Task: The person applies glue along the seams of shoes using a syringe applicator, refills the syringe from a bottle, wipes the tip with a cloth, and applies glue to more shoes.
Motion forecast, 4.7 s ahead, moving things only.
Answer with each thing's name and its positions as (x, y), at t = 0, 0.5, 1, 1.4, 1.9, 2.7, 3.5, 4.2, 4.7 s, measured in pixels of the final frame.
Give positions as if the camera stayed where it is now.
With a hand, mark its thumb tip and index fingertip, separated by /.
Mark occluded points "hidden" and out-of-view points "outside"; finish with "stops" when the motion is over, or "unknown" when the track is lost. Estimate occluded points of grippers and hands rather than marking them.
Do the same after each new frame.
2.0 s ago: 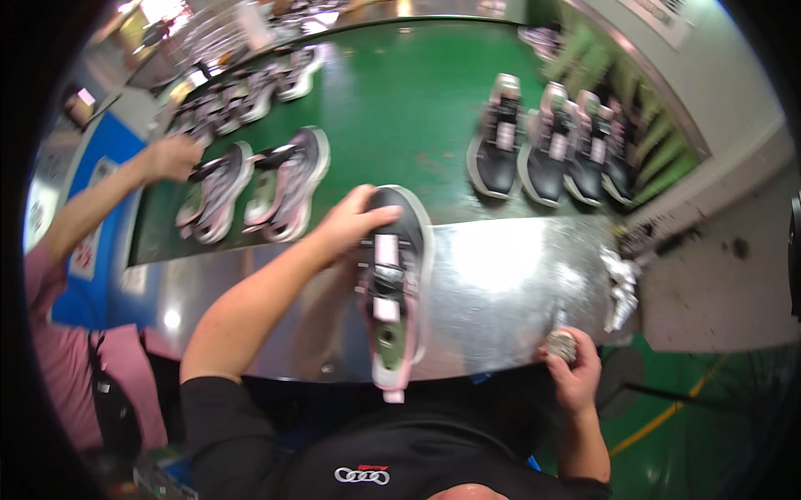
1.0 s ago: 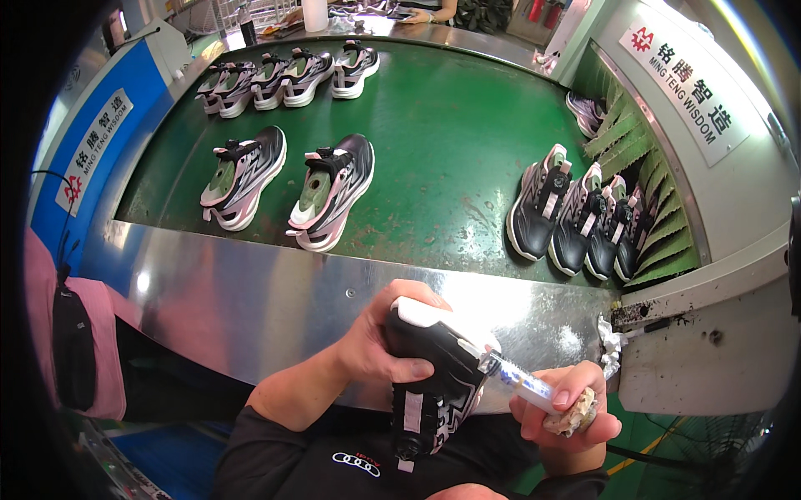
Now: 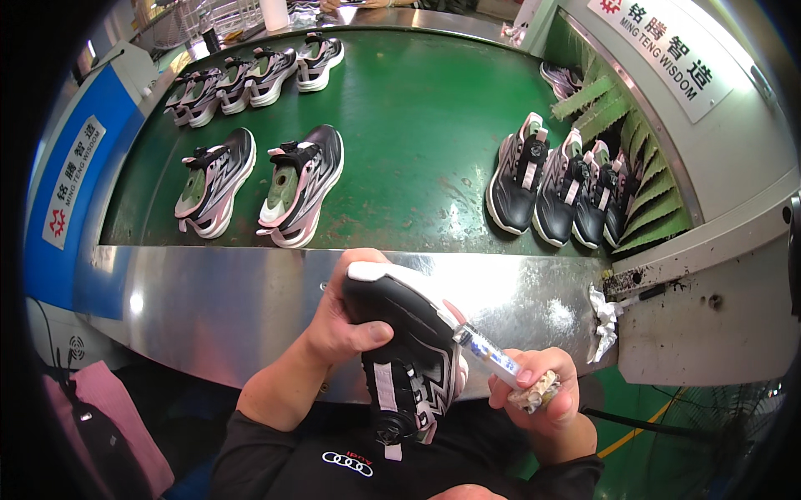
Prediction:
black and pink sneaker: (407, 350) (414, 327) (404, 317) (404, 318) (392, 322) (343, 340) (364, 368) (409, 356) (446, 358)
glue syringe with wrapped grip: (494, 357) (487, 361) (476, 385) (474, 406) (475, 408) (453, 392) (441, 400) (458, 425) (519, 458)
left hand: (390, 338)/(387, 270) (381, 295)/(429, 278) (356, 263)/(384, 234) (339, 244)/(383, 230) (333, 235)/(365, 232) (257, 300)/(268, 285) (272, 402)/(278, 370) (355, 443)/(373, 397) (430, 430)/(460, 401)
right hand: (572, 411)/(515, 381) (542, 410)/(502, 381) (520, 433)/(489, 408) (515, 454)/(488, 432) (509, 454)/(486, 432) (465, 443)/(460, 418) (448, 455)/(445, 431) (469, 478)/(463, 453) outside/(520, 488)

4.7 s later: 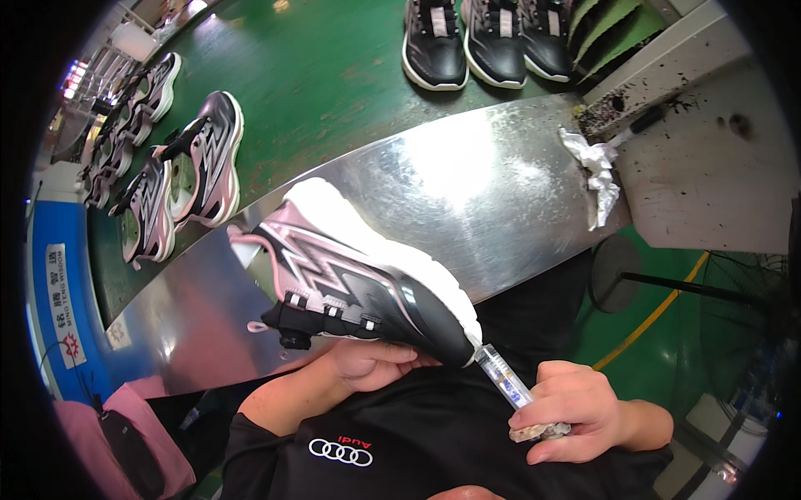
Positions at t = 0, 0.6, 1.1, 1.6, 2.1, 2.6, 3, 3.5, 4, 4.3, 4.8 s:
black and pink sneaker: (363, 275) (380, 267) (379, 254) (374, 248) (375, 242) (353, 274) (322, 223) (394, 43) stops
black and pink sneaker: (206, 160) (206, 160) (206, 160) (206, 160) (206, 160) (206, 160) (206, 160) (206, 160) (207, 158) (252, 252) (297, 245)
glue syringe with wrapped grip: (507, 381) (521, 364) (503, 365) (492, 363) (493, 358) (543, 294) (512, 197) (511, 196) (508, 200) (516, 206) (532, 235)
left hand: (404, 359)/(432, 314) (437, 323)/(444, 256) (429, 308)/(452, 276) (425, 306)/(453, 276) (430, 298)/(459, 267) (381, 353)/(409, 310) (308, 317)/(320, 254) (274, 227)/(263, 218) (201, 190)/(180, 162) (275, 332)/(204, 272) (261, 174)/(261, 181)
right hand: (518, 460)/(511, 426) (509, 446)/(515, 414) (482, 415)/(488, 402) (471, 400)/(475, 391) (476, 394)/(479, 385) (499, 358)/(519, 334) (485, 260)/(497, 223) (487, 261)/(500, 220) (484, 263)/(495, 225) (495, 262)/(505, 228) (525, 268)/(528, 233)

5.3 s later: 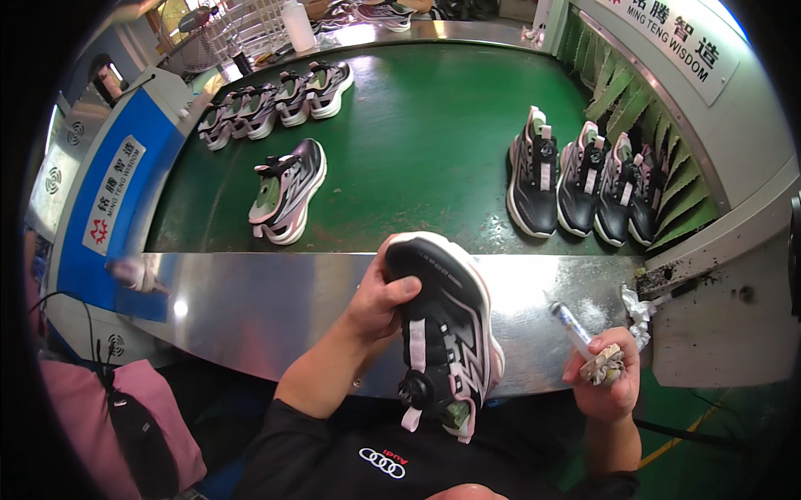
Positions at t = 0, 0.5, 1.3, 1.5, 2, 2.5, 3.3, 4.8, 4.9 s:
black and pink sneaker: (444, 331) (443, 362) (443, 364) (443, 362) (434, 341) (432, 332) (418, 339) (378, 374) (391, 371)
glue syringe with wrapped grip: (578, 335) (518, 356) (511, 354) (516, 352) (521, 360) (510, 380) (511, 413) (481, 407) (483, 407)
left hand: (417, 287)/(427, 245) (423, 350)/(430, 282) (428, 363)/(436, 292) (422, 355)/(431, 284) (398, 308)/(414, 255) (396, 275)/(427, 248) (380, 247)/(411, 244) (322, 419)/(332, 380) (341, 432)/(353, 385)
right hand: (619, 396)/(589, 344) (625, 407)/(551, 374) (613, 398)/(542, 371) (603, 392)/(549, 376) (576, 402)/(537, 377) (550, 424)/(519, 403) (534, 461)/(518, 437) (482, 461)/(481, 436) (483, 462)/(484, 437)

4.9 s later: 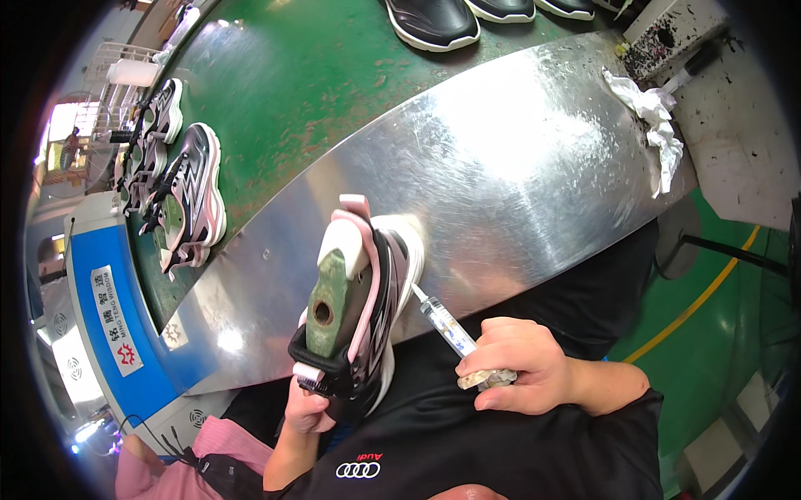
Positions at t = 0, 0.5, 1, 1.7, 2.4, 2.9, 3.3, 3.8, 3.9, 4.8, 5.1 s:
black and pink sneaker: (357, 306) (358, 301) (388, 287) (410, 279) (411, 255) (404, 236) (385, 286) (323, 131) (329, 39) outside outside
glue syringe with wrapped grip: (451, 330) (475, 378) (567, 415) (581, 388) (559, 373) (555, 363) (620, 322) (547, 241) (546, 244) (462, 234) (475, 189)
left hand: (327, 402)/(333, 338) (383, 403)/(419, 343) (463, 375)/(496, 324) (490, 327)/(501, 270) (486, 312)/(519, 267) (485, 303)/(519, 260) (438, 365)/(474, 316) (322, 222)/(344, 168) (337, 115)/(357, 104) (407, 167)/(433, 174) (423, 143)/(445, 147)
right hand: (471, 409)/(463, 375) (499, 457)/(485, 425) outside/(564, 472) (552, 471)/(566, 447) (528, 420)/(537, 413) (527, 403)/(531, 399) (562, 387)/(588, 370) (522, 324)/(532, 285) (522, 326)/(533, 287) (488, 294)/(479, 283) (462, 265)/(477, 251)

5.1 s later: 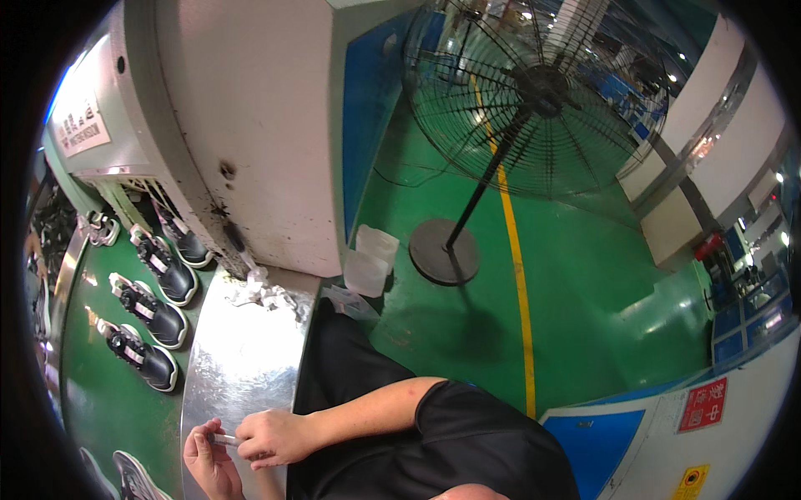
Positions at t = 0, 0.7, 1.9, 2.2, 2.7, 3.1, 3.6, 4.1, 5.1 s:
glue syringe with wrapped grip: (225, 440) (218, 367) (220, 395) (225, 389) (238, 369) (185, 442) (192, 454) (257, 459) (273, 469)
white plastic glue bottle: hidden hidden hidden hidden (160, 478) (212, 487) (216, 498) (239, 499) outside
left hand: (191, 441)/(200, 434) (152, 448)/(127, 428) unknown
right hand: (259, 473)/(256, 463) (233, 384)/(213, 361) (233, 405)/(218, 392) (235, 400)/(221, 386) (245, 382)/(234, 374) (198, 446)/(181, 425) (210, 447)/(208, 431) (268, 463)/(262, 448) (302, 463)/(294, 460)

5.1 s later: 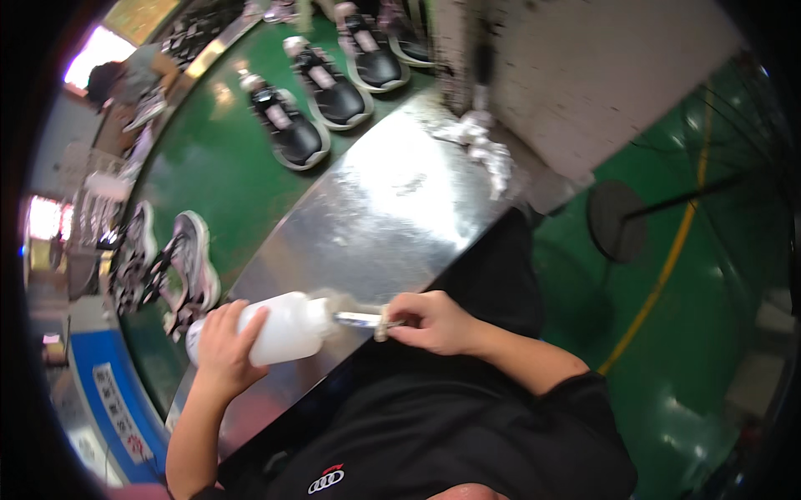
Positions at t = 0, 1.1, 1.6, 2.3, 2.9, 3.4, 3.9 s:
glue syringe with wrapped grip: (359, 321) (353, 314) (368, 310) (394, 319) (400, 322) stops
white plastic glue bottle: (265, 330) (260, 322) (265, 319) (262, 310) stops
left hand: (260, 363)/(265, 313) (249, 346)/(256, 303) (261, 353)/(279, 300) (266, 326)/(307, 296) (276, 321)/(319, 296) stops
right hand: (394, 333)/(389, 326) (374, 330)/(377, 321) (397, 321)/(396, 313) (419, 327)/(415, 306) (419, 332)/(408, 315) (417, 328)/(440, 332) (421, 325)/(453, 327)

